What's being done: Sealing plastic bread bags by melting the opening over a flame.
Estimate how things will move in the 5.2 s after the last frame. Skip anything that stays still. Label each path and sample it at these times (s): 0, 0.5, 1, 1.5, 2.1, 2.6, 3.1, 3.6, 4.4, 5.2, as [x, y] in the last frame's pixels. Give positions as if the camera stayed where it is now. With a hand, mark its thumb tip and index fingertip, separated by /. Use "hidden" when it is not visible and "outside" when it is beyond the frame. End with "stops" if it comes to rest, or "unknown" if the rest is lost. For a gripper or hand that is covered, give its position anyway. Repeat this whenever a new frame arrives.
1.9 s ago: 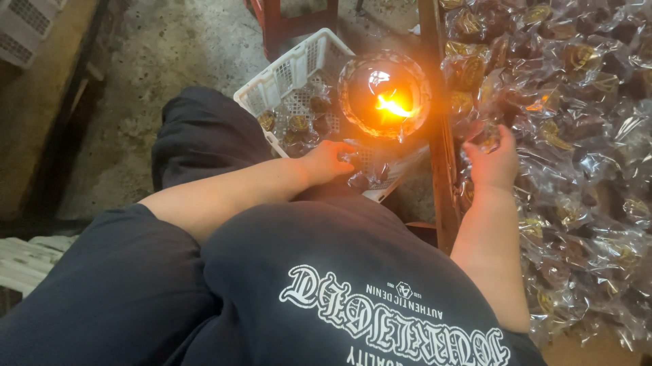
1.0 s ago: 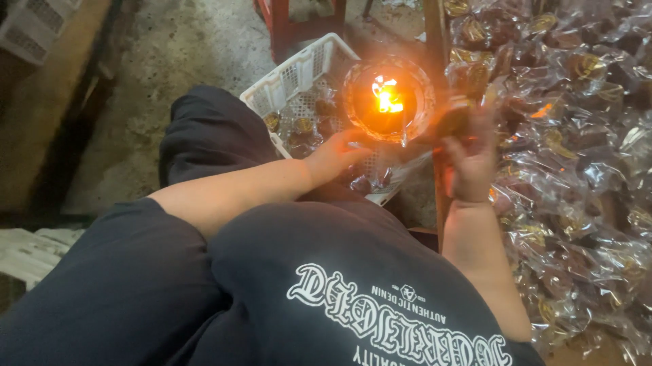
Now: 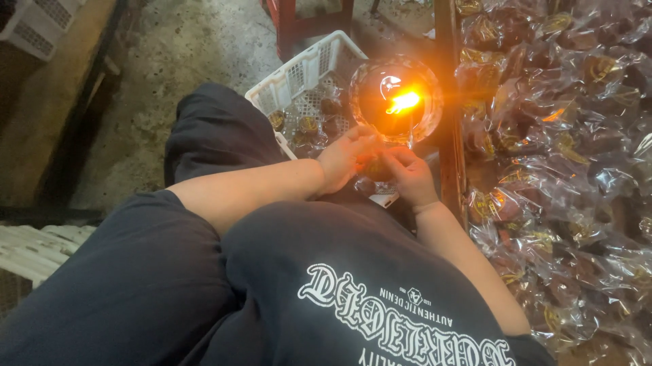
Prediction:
bun in clear plastic bag: [376, 166] [390, 146] [385, 164] [378, 163] hidden hidden hidden hidden hidden hidden
bun in clear plastic bag: hidden hidden hidden [496, 124] [376, 147] [380, 173] [394, 150] [388, 152] [352, 159] hidden
left hand: [374, 137]/[374, 133] [386, 148]/[375, 135] [362, 167]/[387, 161] [368, 162]/[370, 151] [380, 145]/[378, 123] [391, 156]/[392, 153] [381, 150]/[380, 140] [381, 154]/[375, 140] [346, 151]/[337, 141] [359, 159]/[359, 160]
right hand: [379, 152]/[379, 153] [399, 137]/[393, 133] [393, 152]/[396, 141] [493, 131]/[494, 135] [437, 137]/[412, 120] [388, 151]/[390, 148] [400, 134]/[395, 132] [399, 136]/[398, 137] [403, 139]/[407, 135] [477, 163]/[501, 152]

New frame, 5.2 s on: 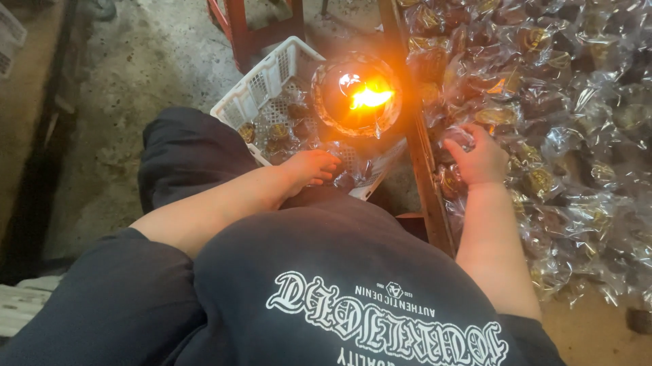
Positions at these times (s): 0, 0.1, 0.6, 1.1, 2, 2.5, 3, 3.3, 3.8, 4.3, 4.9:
bun in clear plastic bag: [458, 142] [461, 141] [365, 162] [349, 160] [362, 140] [349, 149] [340, 156] hidden hidden hidden hidden
bun in clear plastic bag: hidden hidden hidden hidden hidden hidden [454, 130] [462, 120] [351, 148] [354, 166] [363, 143]
left hand: [335, 159]/[335, 159] [337, 160]/[335, 159] [356, 159]/[361, 142] [358, 155]/[349, 143] [359, 145]/[348, 139] [345, 156]/[352, 137] [335, 161]/[327, 139] [334, 159]/[331, 143] [345, 145]/[337, 117] [358, 147]/[358, 144] [351, 146]/[348, 136]
right hand: [444, 144]/[463, 130] [451, 138]/[465, 128] [384, 164]/[385, 168] [357, 145]/[355, 148] [360, 123]/[359, 127] [355, 145]/[361, 140] [438, 142]/[448, 125] [453, 131]/[464, 110] [371, 142]/[372, 130] [359, 144]/[365, 132] [364, 126]/[366, 131]

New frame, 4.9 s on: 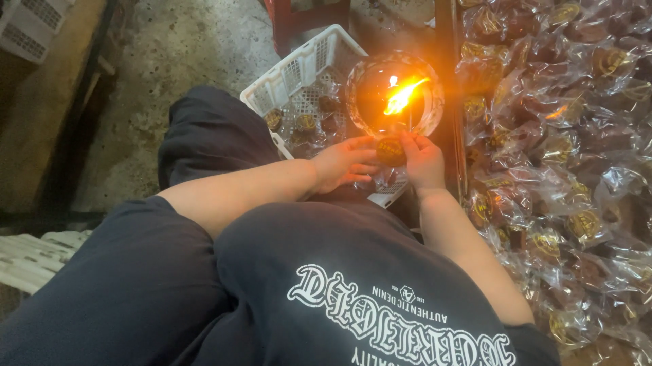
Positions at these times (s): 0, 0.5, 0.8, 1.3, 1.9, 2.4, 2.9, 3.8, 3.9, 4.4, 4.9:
bun in clear plastic bag: [390, 150] [376, 158] [374, 166] [360, 159] hidden hidden hidden hidden hidden hidden hidden
bun in clear plastic bag: hidden hidden hidden [520, 133] [368, 167] [370, 171] [367, 173] [366, 175] [368, 176] [369, 170] [391, 141]
left hand: [377, 152]/[376, 139] [377, 167]/[375, 150] [371, 166]/[375, 152] [361, 168]/[355, 150] [379, 159]/[384, 144] [377, 153]/[378, 141] [375, 156]/[372, 152] [376, 157]/[374, 156] [375, 155]/[375, 155] [373, 146]/[374, 139] [385, 146]/[374, 136]
right hand: [395, 132]/[396, 137] [390, 146]/[390, 154] [397, 147]/[399, 133] [503, 141]/[530, 130] [395, 153]/[405, 150] [392, 147]/[391, 147] [381, 160]/[388, 140] [380, 152]/[380, 151] [385, 151]/[386, 152] [374, 155]/[376, 153] [395, 124]/[395, 129]

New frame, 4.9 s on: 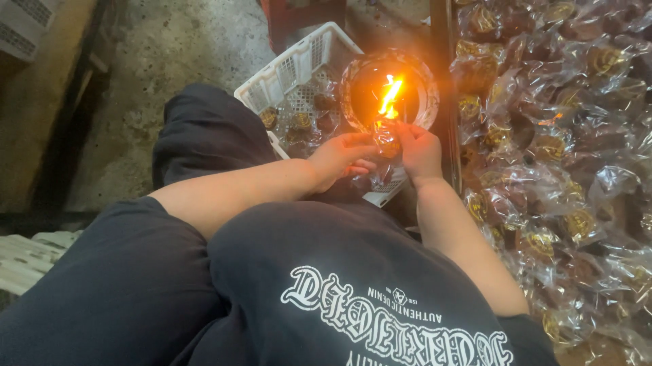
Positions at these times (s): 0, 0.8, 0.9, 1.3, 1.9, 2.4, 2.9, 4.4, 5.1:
bun in clear plastic bag: [386, 141] [361, 141] [347, 146] [345, 158] hidden hidden hidden hidden hidden
left hand: [379, 146]/[368, 136] [353, 151]/[355, 141] [340, 150]/[344, 140] [305, 141]/[292, 108] [300, 141]/[290, 115] [320, 192]/[308, 183] [300, 178]/[319, 180] [325, 137]/[330, 137] [314, 168]/[308, 164]
right hand: [389, 124]/[390, 128] [394, 133]/[395, 132] [397, 133]/[398, 131] [448, 146]/[453, 139] [435, 181]/[453, 159] [429, 181]/[452, 157] [433, 182]/[451, 161] [430, 188]/[447, 162] [427, 188]/[444, 162]

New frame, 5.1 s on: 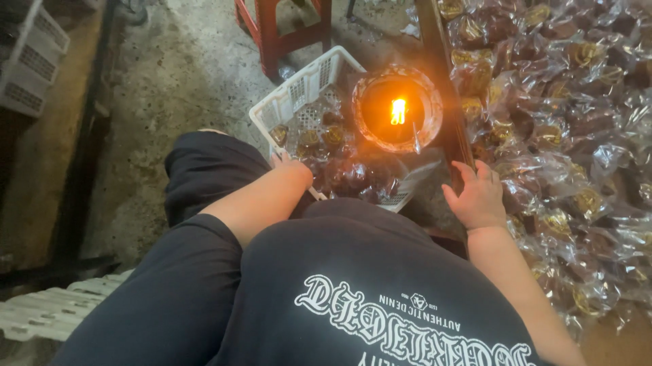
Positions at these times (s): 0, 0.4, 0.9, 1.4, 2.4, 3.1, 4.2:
bun in clear plastic bag: [499, 132] [499, 132] [499, 132] [491, 121] [395, 170] [391, 171] [403, 160]
left hand: [332, 184]/[324, 180] [320, 178]/[316, 178] [321, 185]/[317, 173] [334, 184]/[331, 169] [407, 159]/[398, 149] [388, 150]/[391, 149] [398, 161]/[391, 149]
right hand: [443, 188]/[456, 162] [441, 190]/[455, 166] [477, 151]/[480, 152] [502, 138]/[506, 130] [410, 153]/[406, 158] [400, 160]/[397, 159] [410, 145]/[407, 147]

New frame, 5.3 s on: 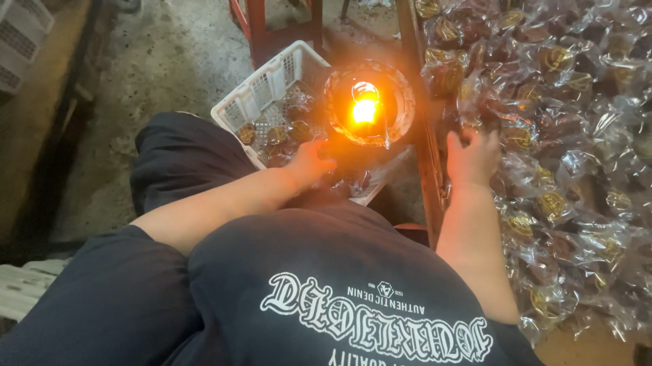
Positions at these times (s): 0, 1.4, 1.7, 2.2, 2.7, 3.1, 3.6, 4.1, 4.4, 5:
bun in clear plastic bag: [472, 134] [415, 160] [355, 169] [350, 165] [353, 160] [349, 173] [351, 177] [350, 161] [374, 153] [353, 174]
left hand: [341, 167]/[336, 149] [349, 152]/[348, 146] [356, 168]/[358, 152] [357, 159]/[356, 146] [352, 159]/[348, 133] [361, 176]/[360, 156] [362, 163]/[364, 158] [343, 140]/[341, 131] [341, 149]/[343, 142] [343, 172]/[356, 166]
right hand: [447, 134]/[463, 134] [459, 135]/[417, 145] [359, 182]/[366, 169] [367, 172]/[372, 169] [382, 158]/[387, 157] [376, 161]/[380, 161] [368, 163]/[368, 162] [361, 155]/[365, 155] [372, 135]/[377, 139] [358, 168]/[368, 156]

